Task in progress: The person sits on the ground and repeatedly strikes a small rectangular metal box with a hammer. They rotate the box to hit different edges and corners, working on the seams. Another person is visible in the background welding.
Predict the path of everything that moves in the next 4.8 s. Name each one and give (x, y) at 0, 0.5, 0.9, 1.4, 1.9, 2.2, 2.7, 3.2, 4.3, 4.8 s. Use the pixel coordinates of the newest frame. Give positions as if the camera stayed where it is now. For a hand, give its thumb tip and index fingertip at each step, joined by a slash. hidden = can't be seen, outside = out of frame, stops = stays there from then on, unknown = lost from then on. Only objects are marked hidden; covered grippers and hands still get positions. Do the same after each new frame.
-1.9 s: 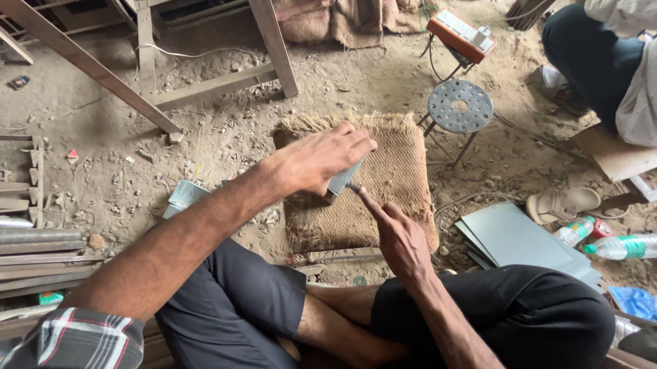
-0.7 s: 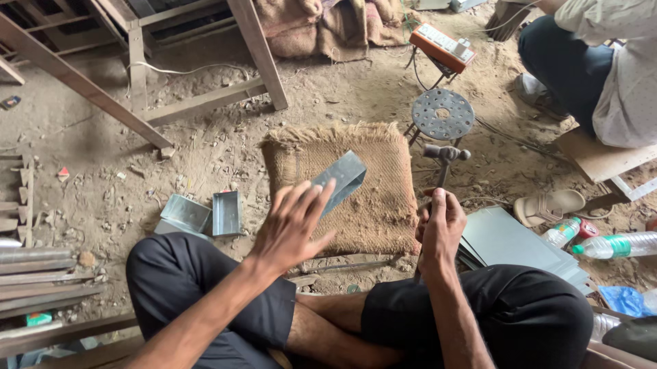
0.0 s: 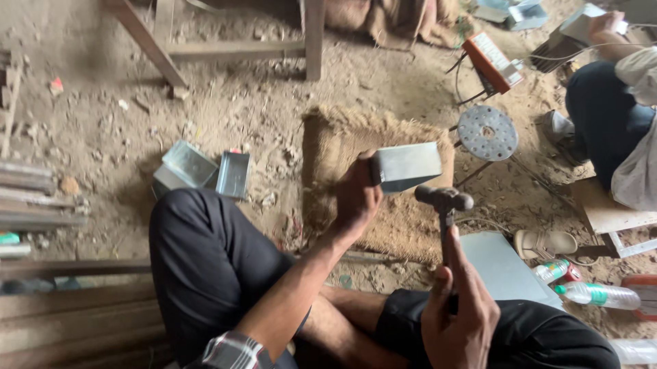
small rectangular metal box: (407, 167) (398, 161) (398, 160) (356, 176) (357, 175) (354, 174) (340, 172) (337, 174) (311, 177) (327, 175)
ball-peen hammer: (448, 223) (412, 190) (491, 211) (485, 196) (437, 161) (415, 182) (413, 185) (409, 191) (468, 206) (412, 215)
left hand: (372, 167)/(374, 150) (369, 163)/(365, 149) (364, 161)/(363, 145) (359, 172)/(369, 154) (357, 167)/(366, 153) (356, 168)/(364, 152) (346, 163)/(355, 150) (346, 163)/(355, 149) (319, 172)/(326, 167) (326, 180)/(340, 160)
right hand: (445, 260)/(455, 221) (413, 226)/(434, 186) (460, 252)/(501, 224) (475, 235)/(496, 205) (438, 203)/(444, 163) (424, 216)/(433, 179) (411, 232)/(424, 194) (406, 235)/(419, 197) (476, 240)/(483, 216) (422, 243)/(420, 212)

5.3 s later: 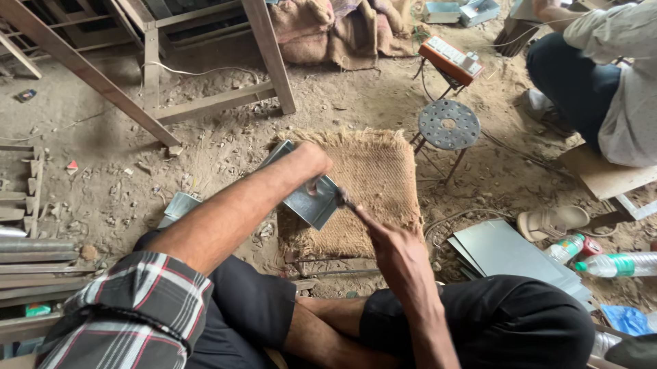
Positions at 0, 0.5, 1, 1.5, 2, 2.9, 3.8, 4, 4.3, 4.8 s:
small rectangular metal box: (303, 187) (304, 187) (307, 187) (317, 191) (319, 192) (321, 191) (324, 191) (322, 192) (329, 199) (323, 212)
ball-peen hammer: (352, 207) (356, 202) (391, 186) (430, 161) (389, 177) (378, 196) (401, 197) (365, 205) (399, 217) (386, 214)
left hand: (307, 200)/(313, 180) (308, 199)/(312, 176) (301, 182)/(301, 170) (321, 185)/(326, 171) (321, 186)/(326, 174) (325, 188)/(328, 170) (327, 189)/(333, 171) (332, 203)/(331, 171) (345, 206)/(336, 190) (341, 241)/(334, 185)
right hand: (371, 233)/(364, 203) (373, 232)/(364, 203) (404, 223)/(404, 189) (424, 205)/(441, 171) (386, 219)/(390, 186) (372, 236)/(378, 201) (385, 232)/(403, 203) (370, 238)/(378, 206) (392, 248)/(409, 220) (389, 248)/(396, 221)

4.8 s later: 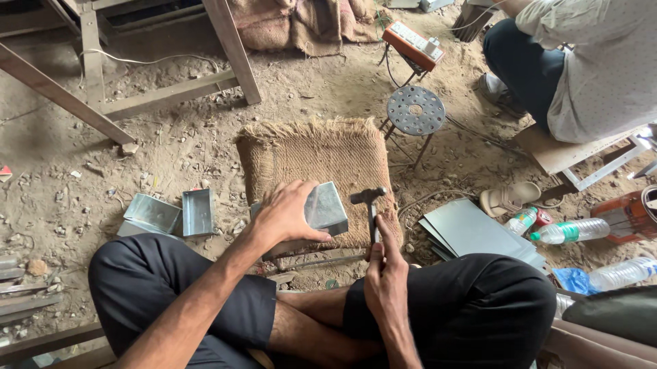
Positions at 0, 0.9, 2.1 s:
small rectangular metal box: (306, 213) (314, 187) (294, 191)
left hand: (327, 243)/(315, 184) (333, 221)/(298, 163) (299, 202)/(300, 184)
right hand: (377, 247)/(382, 218) (371, 261)/(369, 222) (360, 246)/(381, 221)

